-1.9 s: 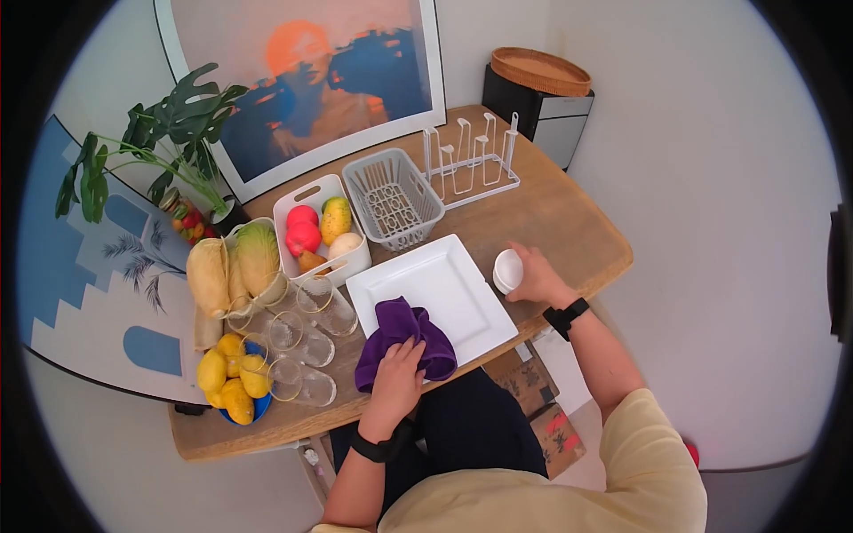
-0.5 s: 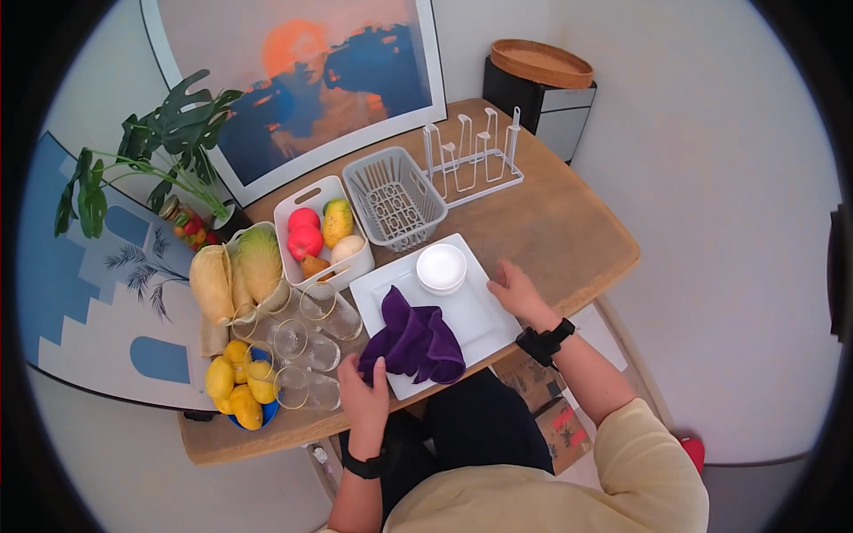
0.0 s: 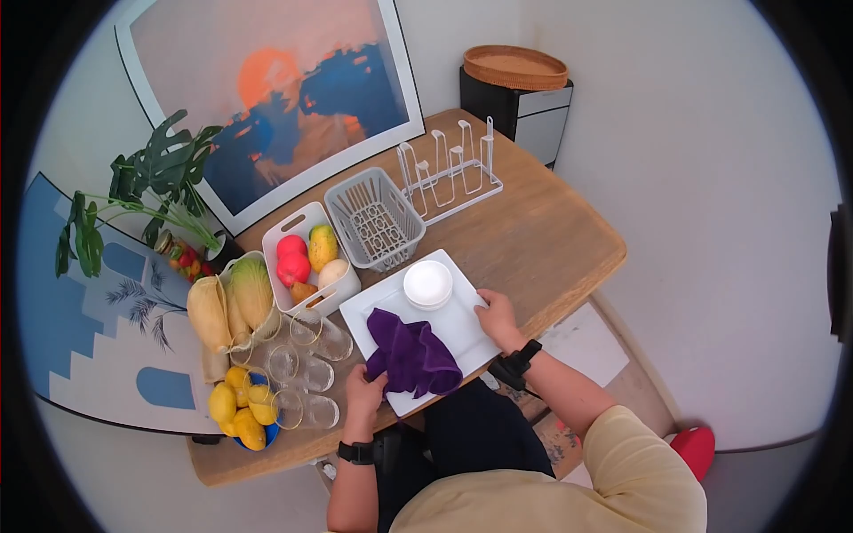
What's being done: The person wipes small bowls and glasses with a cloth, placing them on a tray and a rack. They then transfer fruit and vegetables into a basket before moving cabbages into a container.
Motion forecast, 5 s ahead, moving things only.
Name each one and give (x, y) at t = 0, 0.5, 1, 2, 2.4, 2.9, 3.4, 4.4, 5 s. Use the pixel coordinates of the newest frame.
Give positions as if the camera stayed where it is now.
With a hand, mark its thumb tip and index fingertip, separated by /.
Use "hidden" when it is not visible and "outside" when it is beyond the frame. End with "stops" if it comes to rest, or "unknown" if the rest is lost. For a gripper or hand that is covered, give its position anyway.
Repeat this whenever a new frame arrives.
purple cloth: (411, 353) (411, 353) (411, 353) (484, 281) (405, 314) (389, 328) (407, 330) (392, 362) (380, 342)
white square tray: (426, 329) (506, 275) (514, 266) (502, 278) stops
gold-rimmed drinking glass: (305, 409) (305, 409) (305, 409) (305, 409) (305, 409) (305, 409) (305, 409) (345, 378) (353, 385)
left hand: (387, 372)/(381, 369) (473, 309)/(467, 308) (485, 299)/(477, 300) (391, 415)/(386, 402) (383, 376)/(336, 310) (332, 305)/(342, 289) (350, 442)/(318, 431) (369, 385)/(341, 368) (367, 396)/(353, 372)
right hand: (477, 306)/(479, 291) (551, 257)/(553, 245) (553, 249)/(553, 238) (515, 219)/(502, 227) (332, 241)/(314, 266) (419, 285)/(431, 263) (369, 359)/(356, 340) (364, 411)/(344, 390) (365, 399)/(357, 370)

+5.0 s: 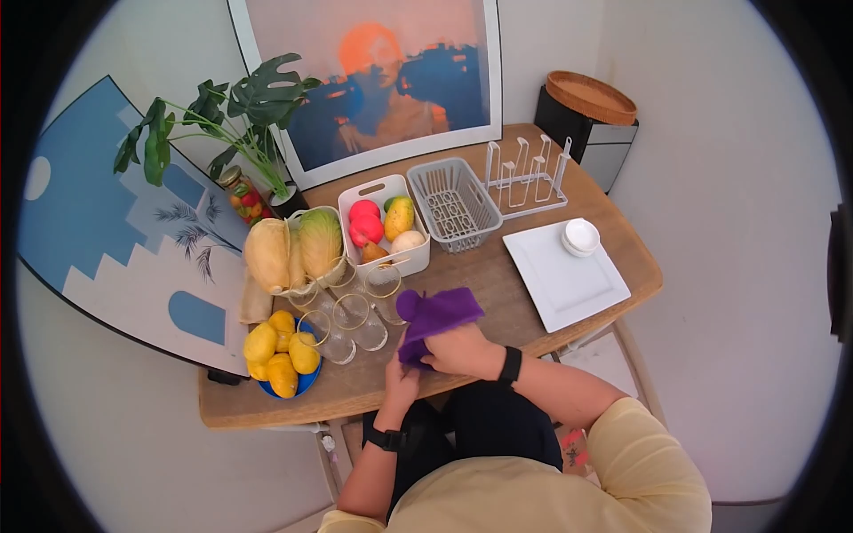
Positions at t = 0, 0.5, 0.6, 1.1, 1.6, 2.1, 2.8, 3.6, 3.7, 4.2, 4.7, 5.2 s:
purple cloth: (436, 317) (500, 327) (500, 325) (500, 322) (496, 322) (490, 317) (490, 319) (498, 337) (476, 331) (476, 346) (472, 343) (466, 360)
gold-rimmed drinking glass: (421, 343) (432, 348) (446, 347) (452, 337) (449, 340) (448, 337) (445, 346) (432, 356) (432, 361) (426, 359) (428, 345) (468, 317)
left hand: (424, 360)/(415, 335) (393, 321)/(427, 324) (399, 324)/(424, 326) (400, 324)/(422, 319) (415, 331)/(423, 317) (401, 323)/(411, 313) (421, 346)/(424, 323) (482, 377)/(437, 327) (482, 378)/(436, 331) (468, 385)/(425, 332) (440, 352)/(425, 328) (427, 332)/(439, 305)
right hand: (427, 360)/(425, 331) (473, 367)/(469, 339) (470, 365)/(468, 335) (478, 343)/(474, 325) (483, 326)/(480, 315) (455, 354)/(461, 328) (467, 328)/(478, 304) (466, 371)/(465, 323) (467, 357)/(462, 320) (471, 322)/(460, 329) (470, 323)/(484, 306) (494, 344)/(496, 294)

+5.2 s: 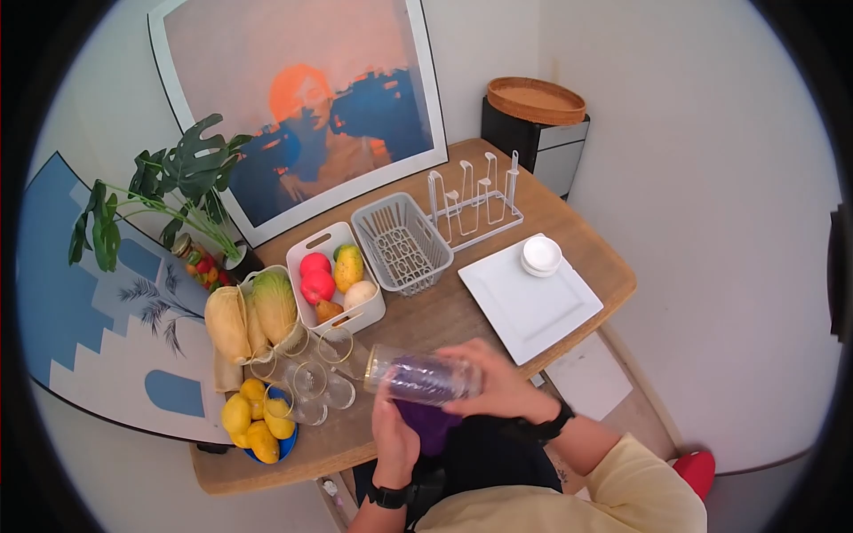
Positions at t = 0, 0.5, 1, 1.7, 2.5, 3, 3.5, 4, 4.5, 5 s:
purple cloth: (429, 416) (424, 398) (404, 402) (362, 365) (452, 371) (495, 331) (370, 399) (434, 392) (445, 374) (437, 376)
gold-rimmed drinking glass: (422, 376) (453, 140) (435, 179) (439, 189) stops
gold-rimmed drinking glass: (296, 405) (296, 405) (296, 405) (296, 405) (296, 405) (297, 427) (381, 438) (398, 396) (406, 382) (409, 382)
left hand: (378, 403)/(390, 368) (410, 413)/(396, 378) (387, 415)/(378, 386) (364, 379)/(341, 339) (341, 419)/(291, 415) (323, 428)/(282, 421) (403, 428)/(378, 386) (362, 387)/(380, 375) (382, 393)/(375, 370) (364, 386)/(372, 368)
right hand: (449, 405)/(445, 352) (466, 150)/(468, 114) (438, 185)/(431, 159) (442, 231)/(439, 239) (511, 303)/(482, 311) (540, 267)/(505, 265) (420, 424)/(382, 399) (425, 415)/(415, 395) (426, 389)/(425, 361) (421, 393)/(422, 365)

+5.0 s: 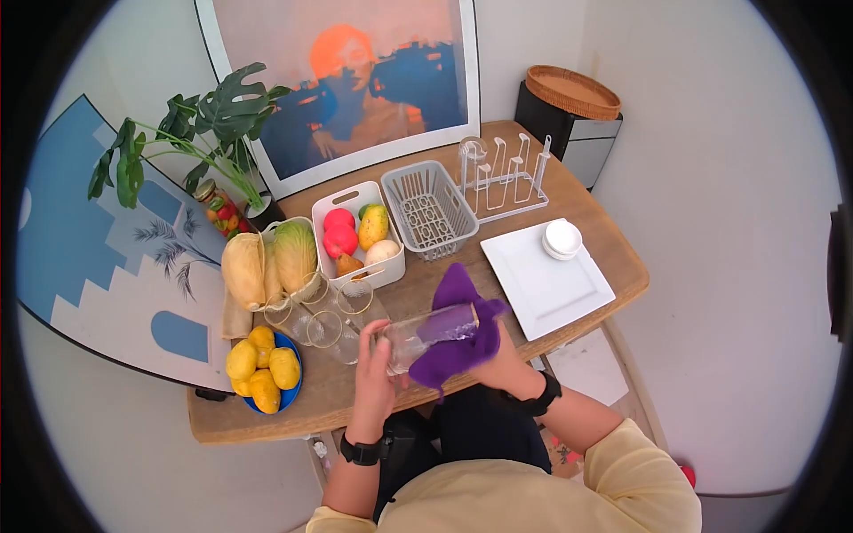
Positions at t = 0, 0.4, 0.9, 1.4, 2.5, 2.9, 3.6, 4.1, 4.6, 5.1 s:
purple cloth: (458, 333) (466, 320) (444, 306) (459, 357) (448, 357) (422, 355) (412, 344) (418, 333) (473, 341) (452, 308)
gold-rimmed drinking glass: (429, 337) (429, 343) (416, 342) (416, 364) (523, 182) (484, 161) (486, 184) stops
gold-rimmed drinking glass: (335, 336) (335, 336) (335, 336) (335, 336) (335, 336) (335, 336) (335, 336) (335, 336) (335, 336) (385, 354)
left hand: (383, 338)/(391, 322) (405, 359)/(401, 330) (457, 386)/(430, 340) (441, 402)/(423, 353) (427, 359)/(416, 338) (404, 361)/(392, 340) (403, 361)/(387, 327) (415, 351)/(394, 313) (357, 353)/(312, 347) (400, 380)/(369, 349)
right hand: (441, 348)/(445, 320) (459, 329)/(457, 312) (451, 344)/(442, 332) (455, 337)/(441, 333) (532, 196)/(554, 164) (487, 163)/(495, 134) (475, 211)/(480, 204) (444, 333)/(428, 340) (503, 299)/(490, 311) (464, 324)/(446, 309)

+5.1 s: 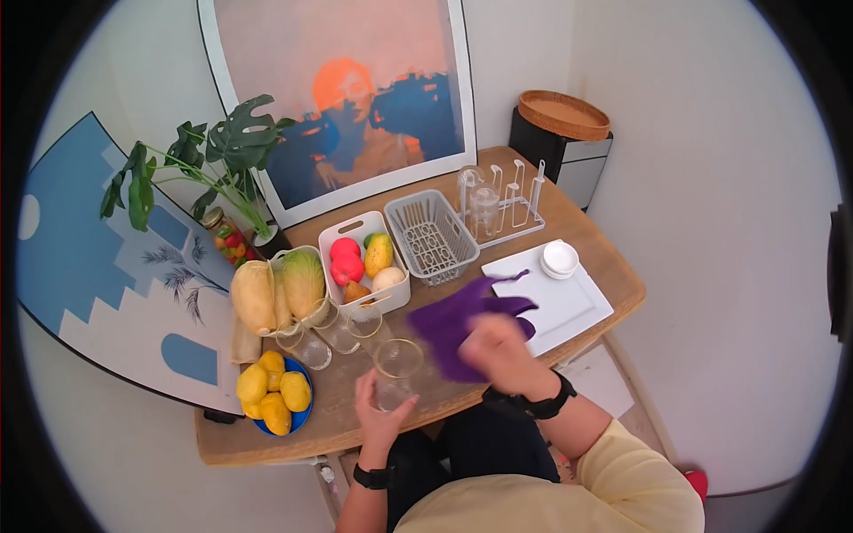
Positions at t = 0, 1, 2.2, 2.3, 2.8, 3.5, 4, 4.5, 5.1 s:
purple cloth: (460, 324) (454, 336) (486, 319) (480, 313) (464, 350) (457, 341) (468, 352) (458, 366) (443, 372)
gold-rimmed drinking glass: (396, 373) (424, 365) (436, 352) (447, 363) (428, 367) (424, 354) (532, 232) (500, 155) (494, 179)
left hand: (410, 397)/(380, 369) (377, 361)/(393, 360) (418, 360)/(413, 336) (431, 379)/(434, 352) (465, 391)/(428, 347) (445, 367)/(422, 344) (459, 361)/(440, 337) (447, 376)/(437, 352) (433, 382)/(423, 360)
right hand: (471, 338)/(454, 325) (434, 380)/(437, 348) (473, 321)/(469, 317) (469, 329)/(464, 323) (462, 334)/(444, 337) (475, 358)/(489, 335) (543, 257)/(560, 225) (503, 154)/(509, 132) (492, 183)/(496, 159)

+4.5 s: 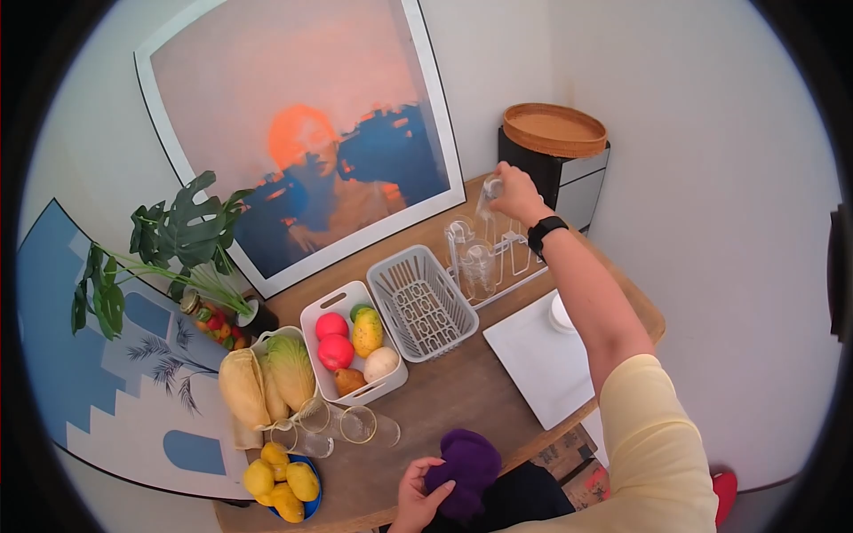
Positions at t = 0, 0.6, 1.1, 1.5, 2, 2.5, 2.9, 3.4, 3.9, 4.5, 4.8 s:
purple cloth: (464, 472) (449, 477) (412, 455) (405, 471) (487, 432) (387, 457) (411, 466) (462, 468) (457, 463) (456, 482) (453, 464)
gold-rimmed drinking glass: (490, 203) (485, 225) stops
gold-rimmed drinking glass: (369, 428) (369, 428) (369, 428) (369, 428) (369, 427) (387, 450) (403, 471) (417, 474) (419, 477) (410, 491) (436, 515)
left hand: (454, 483)/(440, 460) (439, 488)/(425, 467) (414, 474)/(392, 451) (393, 488)/(373, 467) (393, 440)/(351, 428) (410, 463)/(384, 439) (378, 462)/(402, 451) (388, 475)/(381, 458) (386, 485)/(384, 465) (376, 511)/(384, 479) (417, 527)/(441, 497)
right hand: (494, 202)/(497, 174) (485, 232)/(486, 202) (464, 390)/(450, 404) (432, 445)/(430, 442) (513, 388)/(481, 387) (416, 475)/(395, 454) (423, 499)/(429, 478) (432, 492)/(436, 468) (441, 480)/(440, 459) (445, 473)/(440, 462) (440, 491)/(437, 467)

